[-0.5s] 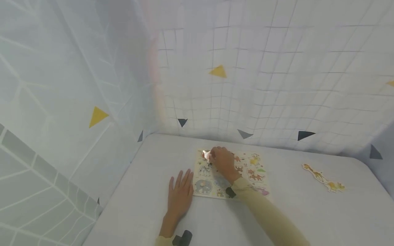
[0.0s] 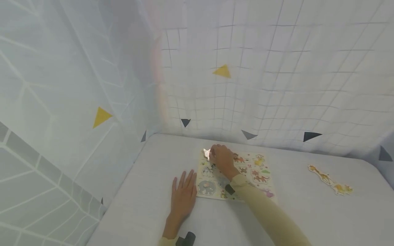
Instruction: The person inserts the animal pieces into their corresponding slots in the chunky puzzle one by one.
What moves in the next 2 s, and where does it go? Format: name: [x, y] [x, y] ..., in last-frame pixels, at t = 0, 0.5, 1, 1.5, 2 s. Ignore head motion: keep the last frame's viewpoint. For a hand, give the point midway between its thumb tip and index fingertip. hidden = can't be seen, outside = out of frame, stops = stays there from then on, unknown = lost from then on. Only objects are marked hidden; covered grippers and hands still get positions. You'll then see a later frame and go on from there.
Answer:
right hand: [216, 153] [214, 153] [214, 154] [221, 154] [234, 157]

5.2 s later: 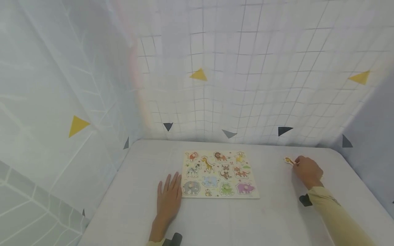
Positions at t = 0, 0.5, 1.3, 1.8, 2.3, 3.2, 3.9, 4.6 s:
giraffe puzzle piece: [294, 163] [290, 160] [262, 155] [246, 156] [231, 156] [214, 157] [208, 160] [207, 162]
right hand: [303, 165] [297, 162] [268, 157] [252, 156] [237, 157] [219, 159] [213, 161] [213, 162]

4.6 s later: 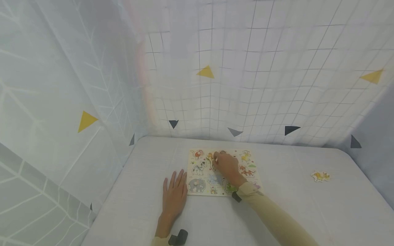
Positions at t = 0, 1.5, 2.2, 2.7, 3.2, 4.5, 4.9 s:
right hand: [219, 160] [232, 159] [258, 158] [278, 162] [301, 168] [330, 178] [327, 177]

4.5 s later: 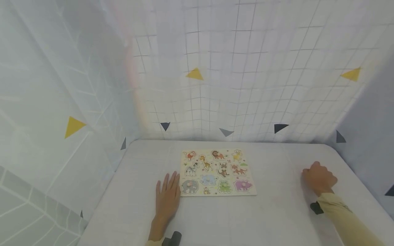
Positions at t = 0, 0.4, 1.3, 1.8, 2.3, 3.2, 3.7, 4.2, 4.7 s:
yellow leopard puzzle piece: hidden hidden [277, 163] [263, 158] [250, 155] [238, 154] stops
right hand: [317, 172] [315, 172] [284, 161] [270, 157] [254, 154] [243, 153] stops

